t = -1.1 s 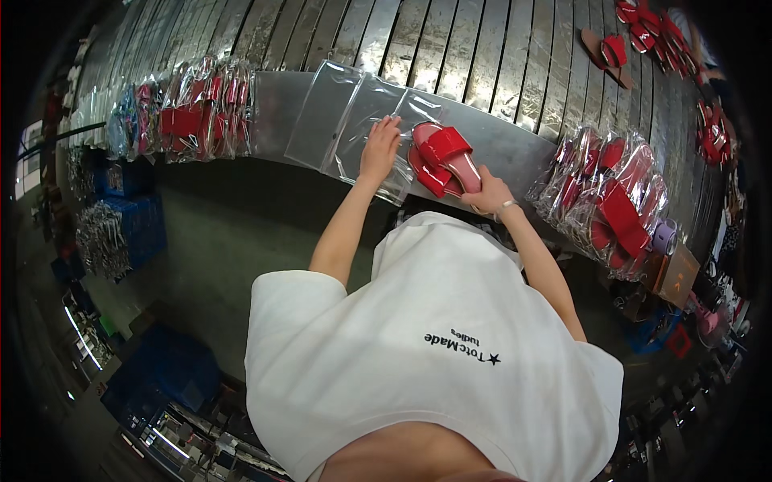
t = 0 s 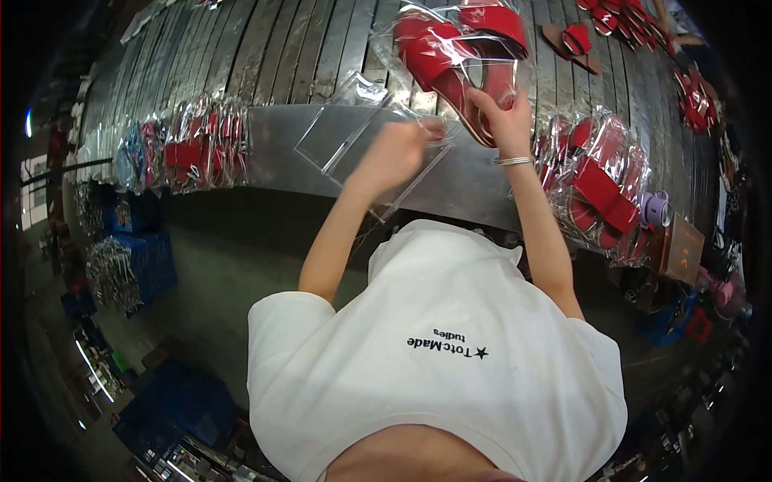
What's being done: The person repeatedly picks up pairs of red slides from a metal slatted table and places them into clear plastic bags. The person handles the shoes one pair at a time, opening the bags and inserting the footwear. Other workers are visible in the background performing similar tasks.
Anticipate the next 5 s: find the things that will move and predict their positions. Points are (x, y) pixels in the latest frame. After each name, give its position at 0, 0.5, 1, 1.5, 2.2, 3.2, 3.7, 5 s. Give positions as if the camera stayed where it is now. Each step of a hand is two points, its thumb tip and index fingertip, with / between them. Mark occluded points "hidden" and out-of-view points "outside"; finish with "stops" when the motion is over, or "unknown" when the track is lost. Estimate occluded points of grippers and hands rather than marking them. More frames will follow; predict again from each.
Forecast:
pair of red slides: (464, 60) (466, 100) (463, 114) (463, 114) (451, 127) (580, 179) (579, 188) hidden
clear plastic bag: (446, 72) (461, 108) (460, 136) (455, 140) (445, 142) (577, 184) (576, 194) hidden
stack of bagged red slides: (594, 181) (594, 181) (594, 181) (594, 181) (594, 181) (594, 181) (577, 200) outside
left hand: (422, 126)/(437, 124) (463, 169)/(460, 147) (425, 170)/(434, 174) (409, 172)/(419, 180) (405, 141)/(407, 144) (522, 131)/(508, 132) (528, 151)/(524, 160) outside
right hand: (473, 94)/(488, 91) (466, 135)/(485, 130) (444, 181)/(446, 171) (414, 187)/(420, 181) (483, 159)/(480, 165) (622, 229)/(610, 216) (604, 219)/(586, 206) outside

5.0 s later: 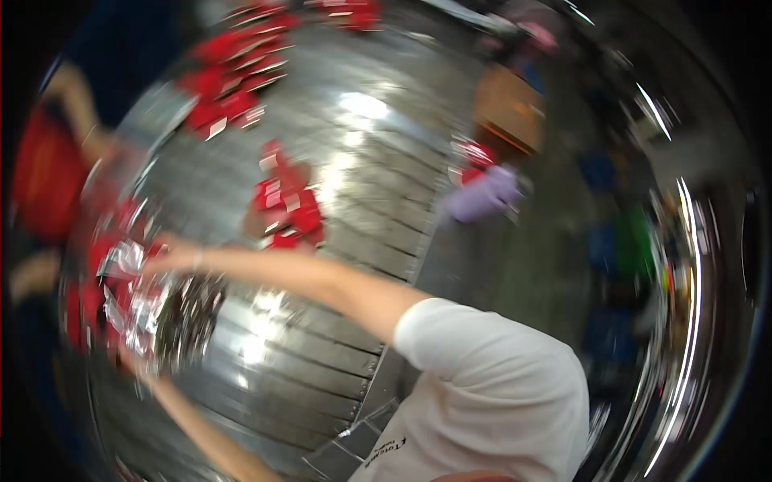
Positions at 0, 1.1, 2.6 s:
red slide with pink insole: (296, 202) (299, 185) (418, 326)
red slide: (271, 196) (268, 188) (416, 383)
left hand: (120, 345)/(123, 330) (359, 426)/(339, 424) (413, 380)/(398, 381)
right hand: (148, 270)/(150, 248) (287, 236)/(309, 219) (444, 328)/(435, 309)

